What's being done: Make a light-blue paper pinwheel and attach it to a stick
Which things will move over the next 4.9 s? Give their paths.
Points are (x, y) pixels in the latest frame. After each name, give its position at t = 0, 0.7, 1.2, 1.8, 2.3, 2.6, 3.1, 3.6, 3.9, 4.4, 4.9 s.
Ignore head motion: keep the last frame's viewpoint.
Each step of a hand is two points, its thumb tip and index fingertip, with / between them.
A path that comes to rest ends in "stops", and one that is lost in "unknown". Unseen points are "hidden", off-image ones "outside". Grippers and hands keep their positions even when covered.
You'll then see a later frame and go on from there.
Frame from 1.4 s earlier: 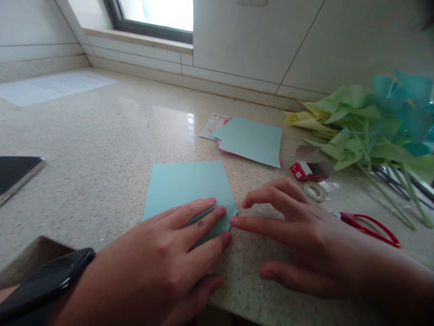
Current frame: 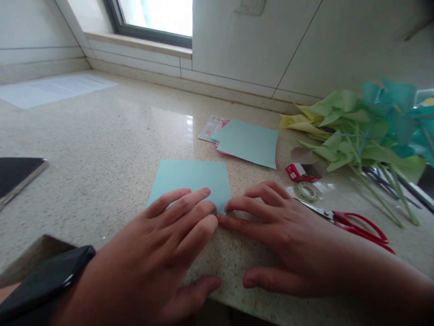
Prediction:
light-blue square paper sheet: (191, 189) (211, 183) (215, 189) (231, 220) (231, 220) (230, 219) (243, 219) (250, 216) (254, 220) (261, 220) (261, 220)
left hand: (212, 267)/(219, 227) (214, 254)/(217, 247) (211, 271)/(214, 261) (218, 306)/(233, 304) (222, 305)/(234, 285) (216, 308)/(235, 275) (218, 324)/(245, 280) (223, 316)/(248, 274) (240, 321)/(254, 270) (243, 311)/(256, 262) (236, 304)/(260, 258)
right hand: (242, 285)/(215, 225) (242, 295)/(216, 220) (240, 318)/(217, 237) outside/(243, 296) outside/(240, 283) outside/(239, 273) outside/(239, 268) (265, 323)/(257, 253) (315, 302)/(308, 255) (289, 290)/(278, 248) (282, 292)/(274, 250)

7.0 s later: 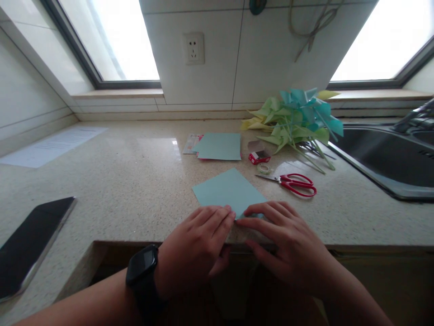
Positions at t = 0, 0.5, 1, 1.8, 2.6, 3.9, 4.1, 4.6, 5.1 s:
left hand: (226, 244)/(238, 216) (227, 246)/(238, 230) (226, 251)/(234, 242) (220, 247)/(225, 244) (218, 247)/(226, 243) (216, 251)/(225, 244) (215, 252)/(225, 244) (220, 252)/(227, 244) (222, 247)/(227, 238)
right hand: (251, 239)/(237, 223) (249, 238)/(240, 215) (247, 236)/(241, 213) stops

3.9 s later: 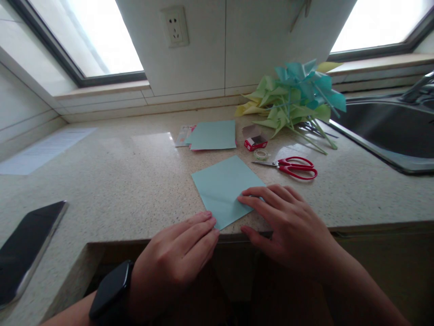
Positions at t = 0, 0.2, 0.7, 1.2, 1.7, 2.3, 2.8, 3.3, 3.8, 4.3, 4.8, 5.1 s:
left hand: (212, 243)/(221, 235) (210, 244)/(221, 235) (215, 244)/(222, 235) (217, 239)/(222, 229) (217, 241)/(226, 221) (217, 239)/(227, 210) (220, 239)/(229, 211) (224, 244)/(229, 202) (218, 235)/(226, 207) (218, 236)/(226, 226) (220, 240)/(228, 221) (222, 239)/(229, 216)
right hand: (245, 224)/(240, 202) (243, 224)/(239, 202) (245, 224)/(239, 202) (244, 224)/(240, 202) (244, 225)/(240, 202) (244, 224)/(239, 201) (238, 244)/(225, 223) (234, 242)/(226, 218) (237, 242)/(223, 220) (241, 248)/(224, 227) (243, 244)/(235, 224) (244, 244)/(234, 222)

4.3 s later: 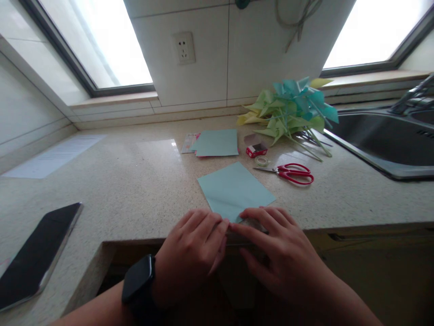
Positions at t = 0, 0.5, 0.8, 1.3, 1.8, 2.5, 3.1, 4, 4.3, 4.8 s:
left hand: (224, 236)/(231, 226) (226, 240)/(233, 222) (228, 239)/(234, 218) (228, 236)/(234, 218) (227, 236)/(234, 216) (229, 241)/(236, 211) (229, 239)/(240, 209) (230, 237)/(240, 218) (231, 239)/(240, 218) (231, 237)/(239, 215)
right hand: (246, 247)/(229, 227) (247, 243)/(240, 224) (248, 243)/(239, 223) (247, 241)/(233, 222) (246, 238)/(234, 219) (247, 233)/(236, 215) (248, 234)/(239, 211) (251, 242)/(241, 223) (249, 241)/(243, 218) (247, 241)/(242, 214)

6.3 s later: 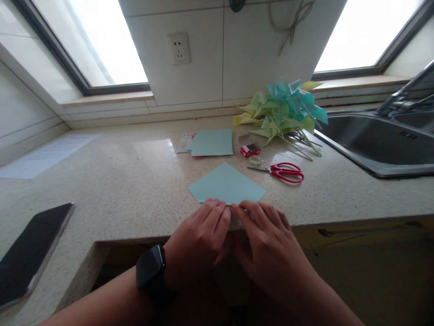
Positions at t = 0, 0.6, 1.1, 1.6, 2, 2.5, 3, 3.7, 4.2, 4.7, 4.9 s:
left hand: (228, 232)/(232, 211) (228, 234)/(234, 212) (226, 235)/(234, 212) (226, 235)/(233, 203) (225, 241)/(236, 220) (225, 239)/(234, 220) (223, 234)/(233, 212) (226, 235)/(234, 214) (224, 234)/(234, 209) (225, 234)/(233, 206) (225, 235)/(233, 204)
right hand: (240, 232)/(232, 211) (237, 230)/(231, 205) (238, 232)/(232, 201) (241, 233)/(233, 205) (246, 239)/(235, 221) (246, 237)/(237, 216) (239, 237)/(237, 211) (241, 236)/(235, 213) (240, 233)/(235, 207) (237, 233)/(235, 205) (237, 233)/(235, 203)

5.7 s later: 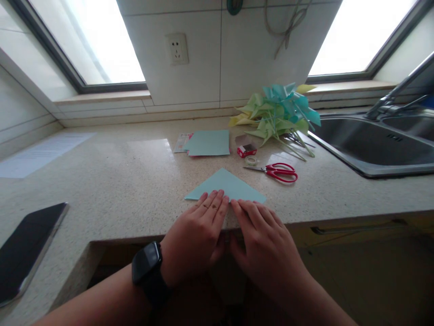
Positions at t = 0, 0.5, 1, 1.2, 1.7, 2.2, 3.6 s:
light-blue square paper sheet: (224, 186) (223, 183) (224, 183) (223, 182) (225, 183) (227, 195) (229, 192)
left hand: (220, 236)/(231, 202) (220, 237)/(230, 198) (218, 238)/(229, 195) (217, 239)/(229, 195) (219, 235)/(231, 197) (215, 240)/(230, 213) (220, 233)/(227, 203)
right hand: (237, 230)/(231, 204) (235, 232)/(232, 199) (233, 233)/(231, 196) (233, 233)/(232, 197) (235, 232)/(231, 198) (244, 245)/(235, 213) (241, 234)/(235, 207)

